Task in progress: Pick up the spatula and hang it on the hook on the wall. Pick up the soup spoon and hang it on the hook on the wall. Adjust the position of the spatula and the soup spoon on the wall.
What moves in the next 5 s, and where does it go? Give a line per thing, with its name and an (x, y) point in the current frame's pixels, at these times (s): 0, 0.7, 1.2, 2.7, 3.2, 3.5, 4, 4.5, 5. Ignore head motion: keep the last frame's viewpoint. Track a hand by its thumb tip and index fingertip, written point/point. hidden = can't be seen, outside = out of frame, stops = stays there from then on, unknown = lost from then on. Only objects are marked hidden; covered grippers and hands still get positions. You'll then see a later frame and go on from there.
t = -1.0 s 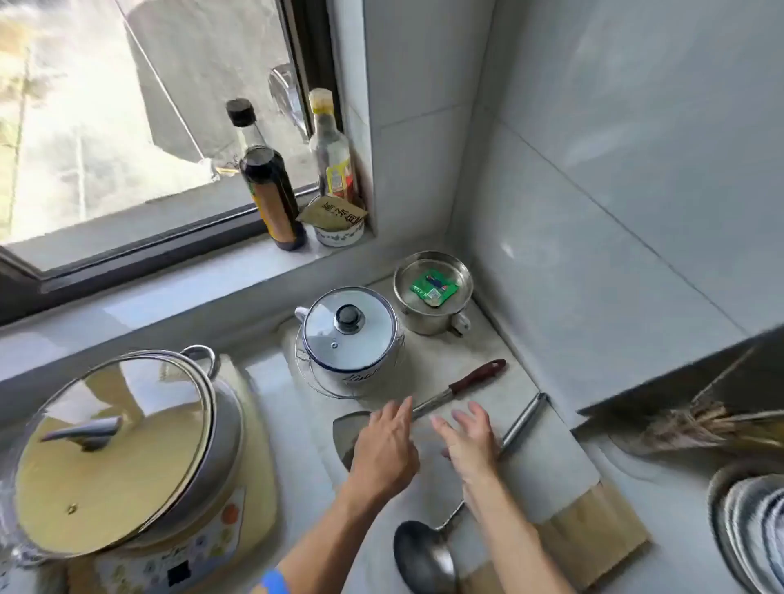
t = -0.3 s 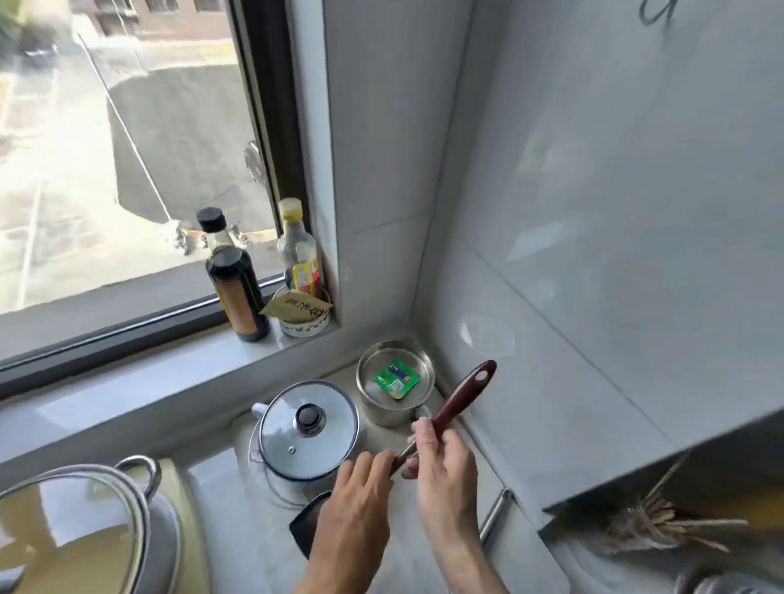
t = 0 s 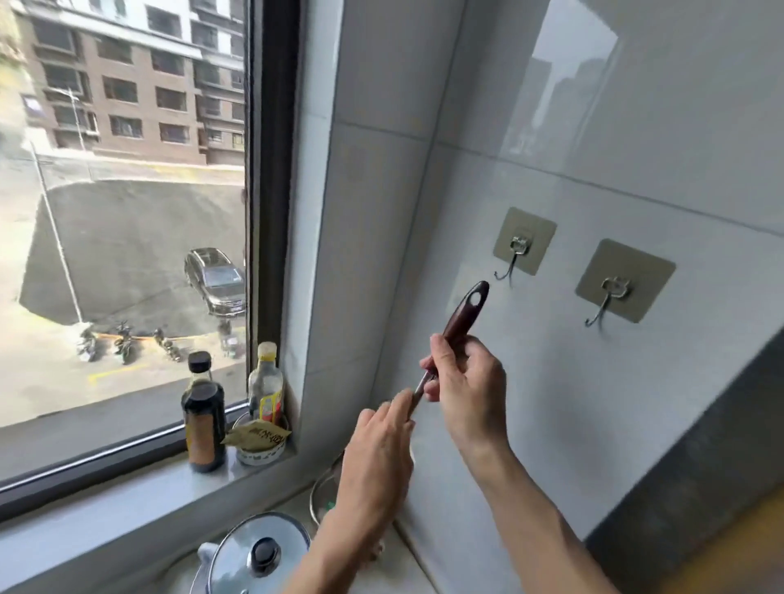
metal spatula with dark red handle: (423, 385) (459, 353) (467, 347) (473, 354) (473, 354) (473, 354) (473, 354) (473, 354) (470, 342)
stainless steel soup ladle: (448, 590) (448, 590) (448, 590) (530, 432) (540, 448) (538, 442) (536, 426) (542, 404) (542, 404)
left hand: (407, 419)/(417, 397) (446, 388)/(448, 381) (445, 410)/(438, 388) (507, 476)/(506, 476) (520, 488)/(519, 492) (522, 471)/(517, 471) (527, 465)/(520, 461) (456, 444)/(459, 438) (432, 469)/(439, 418)
right hand: (439, 337)/(433, 359) (466, 311)/(464, 333) (476, 377)/(480, 364) (537, 394)/(525, 402) (546, 411)/(536, 421) (543, 424)/(541, 417) (546, 462)/(550, 444) (463, 392)/(451, 380) (449, 385)/(448, 386)

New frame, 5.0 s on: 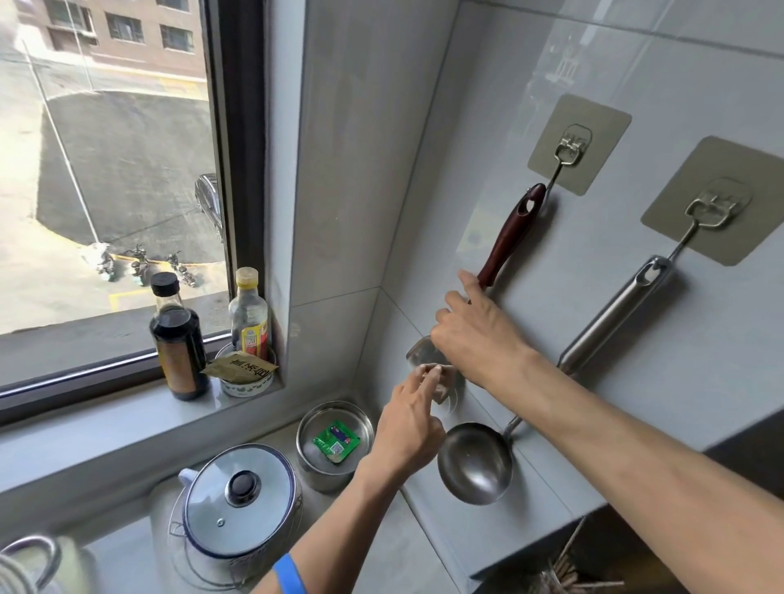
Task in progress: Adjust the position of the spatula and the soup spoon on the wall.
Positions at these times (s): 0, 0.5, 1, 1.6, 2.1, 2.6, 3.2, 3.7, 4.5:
left hand: (424, 425)/(437, 370) (425, 432)/(437, 368) (422, 432)/(439, 368) (431, 461)/(454, 409) (444, 439)/(442, 371) (444, 425)/(446, 351) (443, 424)/(447, 351) (442, 427)/(446, 352) (435, 440)/(431, 364)
right hand: (451, 335)/(451, 336) (448, 333)/(450, 338) (446, 333)/(448, 336) (509, 441)/(495, 443) (533, 447)/(511, 436) (529, 487)/(507, 437) (532, 491)/(507, 441) (532, 489)/(505, 441) (536, 501)/(511, 451)

